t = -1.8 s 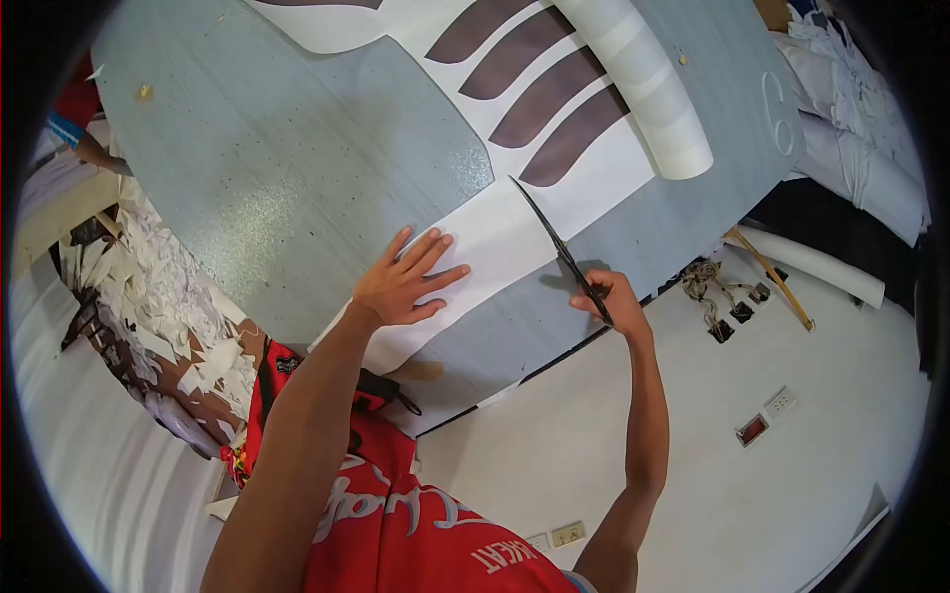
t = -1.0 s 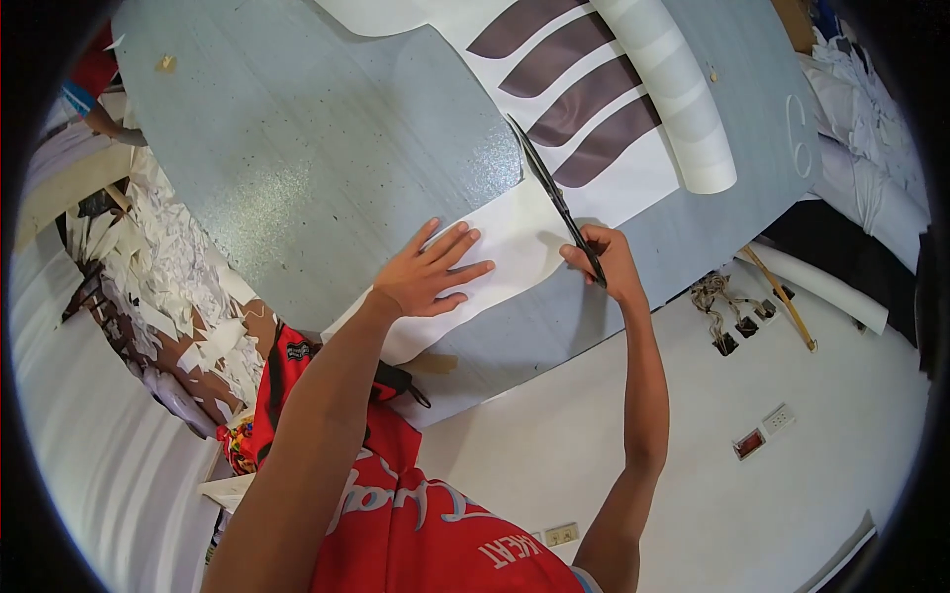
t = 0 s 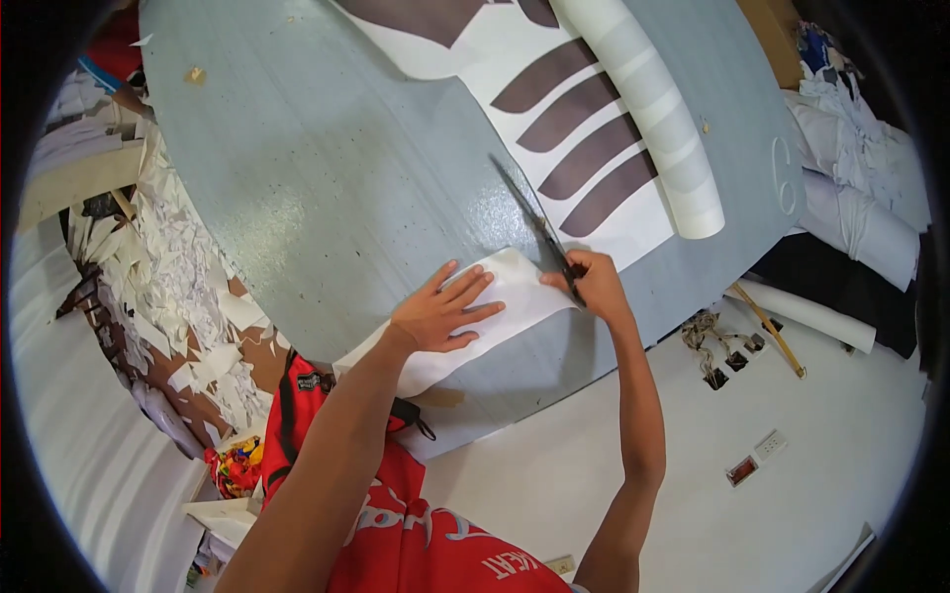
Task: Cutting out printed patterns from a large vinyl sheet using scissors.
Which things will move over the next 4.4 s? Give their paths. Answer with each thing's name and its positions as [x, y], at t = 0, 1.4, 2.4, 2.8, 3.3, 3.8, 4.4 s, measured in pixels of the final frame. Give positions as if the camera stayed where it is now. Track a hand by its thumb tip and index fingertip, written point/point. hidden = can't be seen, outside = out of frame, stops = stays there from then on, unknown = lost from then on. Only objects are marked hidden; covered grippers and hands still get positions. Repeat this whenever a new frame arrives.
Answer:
black scissors: [548, 240] [464, 203] [521, 126] [512, 120] [482, 74] [481, 79] [459, 62]
wide white offcut strip: [453, 323] [280, 216] stops
left hand: [475, 333]/[503, 306] [405, 125]/[414, 77] [411, 127]/[421, 88] [415, 130]/[423, 92] [408, 128]/[415, 92] [419, 141]/[425, 104] [418, 134]/[423, 98]
right hand: [543, 277]/[577, 283] [448, 234]/[462, 256] [531, 168]/[563, 173] [524, 165]/[553, 168] [512, 111]/[539, 105] [505, 112]/[530, 110] [487, 95]/[520, 88]

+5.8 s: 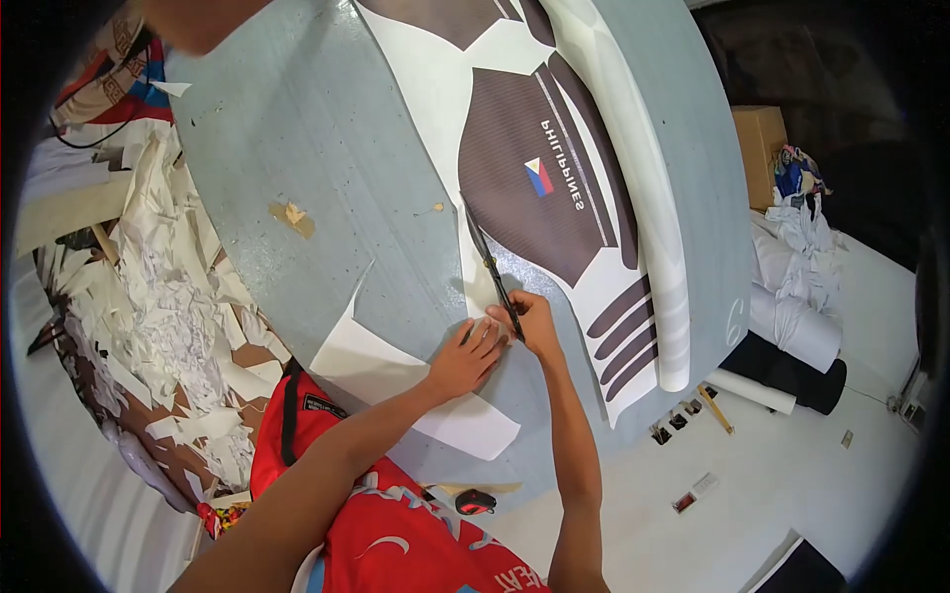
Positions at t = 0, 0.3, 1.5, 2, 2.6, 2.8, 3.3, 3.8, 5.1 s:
black scissors: [491, 267] [475, 254] [461, 193] [457, 180] [473, 157] [472, 153] [479, 137] [493, 143] [506, 122]
curved white offcut strip: [469, 252] [461, 248] [450, 206] [444, 187] stops
left hand: [493, 365]/[502, 341] [476, 371]/[483, 349] [465, 377]/[467, 357] [423, 169]/[432, 138] [416, 160]/[433, 129] stops
right hand: [486, 310]/[508, 319] [461, 294]/[481, 310] [440, 216]/[452, 244] [435, 205]/[447, 235] [455, 183]/[471, 210] [453, 177]/[469, 208] [464, 138]/[472, 180] [484, 172]/[506, 196] [514, 157]/[531, 169]

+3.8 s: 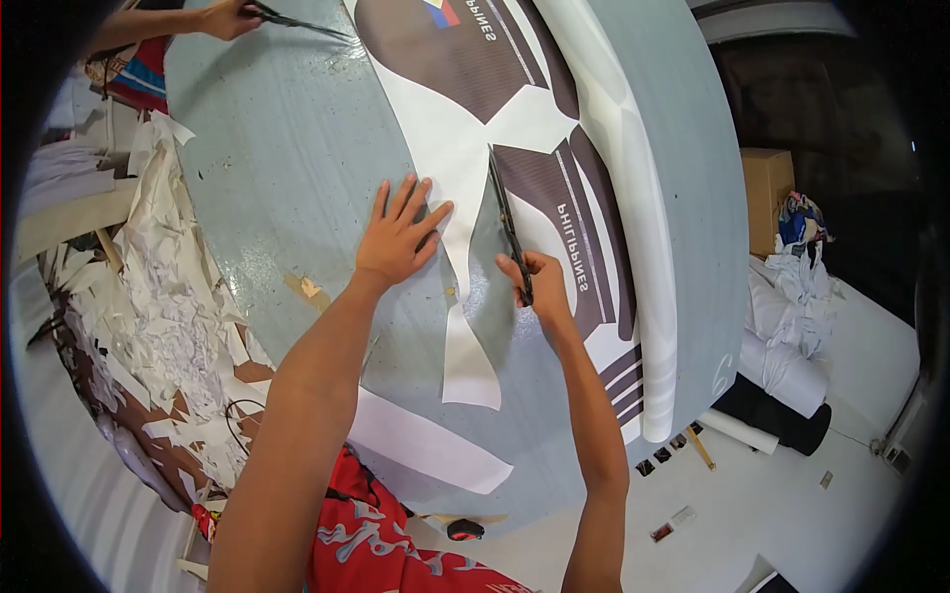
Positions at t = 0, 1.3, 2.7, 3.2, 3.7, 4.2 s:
black scissors: [509, 227] [524, 199] [531, 180] [524, 196] [503, 397] [458, 452]
curved white offcut strip: [459, 274] [459, 274] [459, 274] [459, 274] [461, 263] [416, 254]
right hand: [498, 258]/[517, 281] [529, 239]/[543, 250] [534, 211]/[552, 216] [551, 252]/[569, 257] [491, 435]/[490, 441] [440, 479]/[441, 484]

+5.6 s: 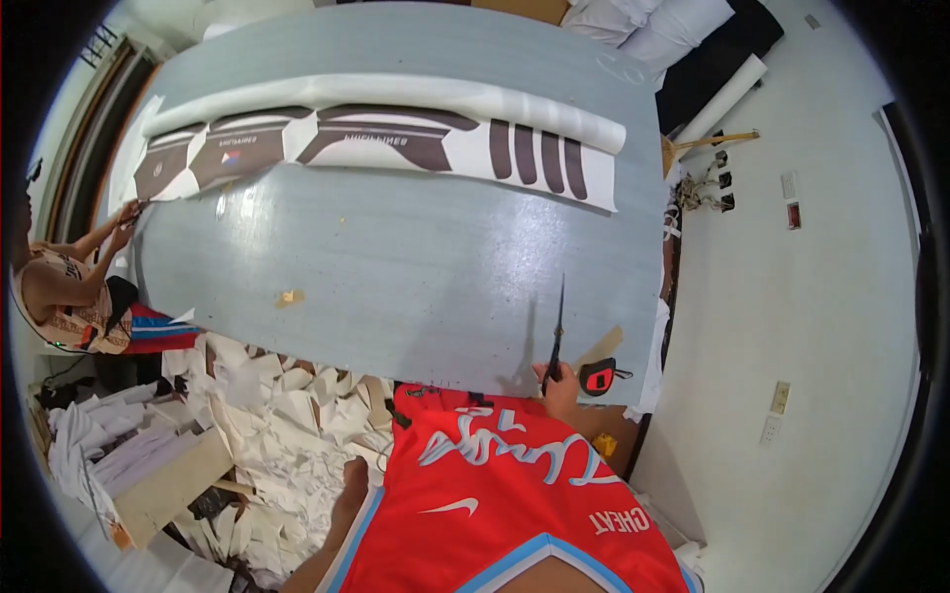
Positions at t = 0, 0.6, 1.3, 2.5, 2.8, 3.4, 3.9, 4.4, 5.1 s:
black scissors: [558, 335] [554, 335] [564, 350] [560, 325] [580, 304] [581, 311] stops
left hand: [362, 456]/[361, 440] [389, 207]/[386, 185] [414, 204]/[406, 181] [380, 220]/[359, 205] stops
right hand: [540, 364]/[548, 369] [535, 358]/[549, 360] [507, 341]/[537, 341] [537, 337]/[571, 349] [553, 314]/[586, 323] stops

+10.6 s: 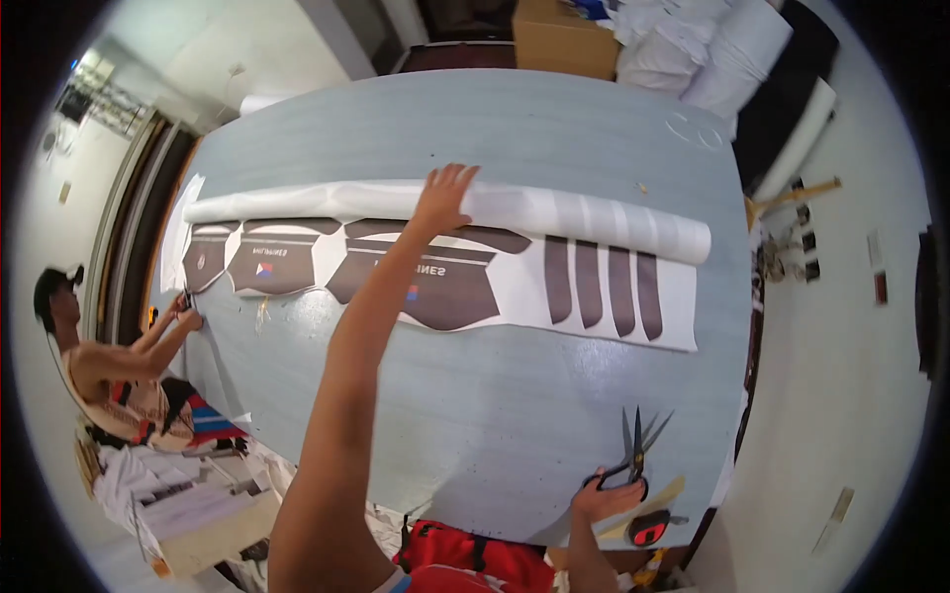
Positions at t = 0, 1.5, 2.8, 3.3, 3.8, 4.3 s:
black scissors: [637, 460] [634, 458] [637, 457] [632, 458] [638, 461] [644, 438]
right hand: [606, 467]/[644, 479] [602, 470]/[642, 479] [606, 460]/[644, 474] [602, 465]/[641, 477] [606, 470]/[645, 481] [608, 448]/[650, 460]

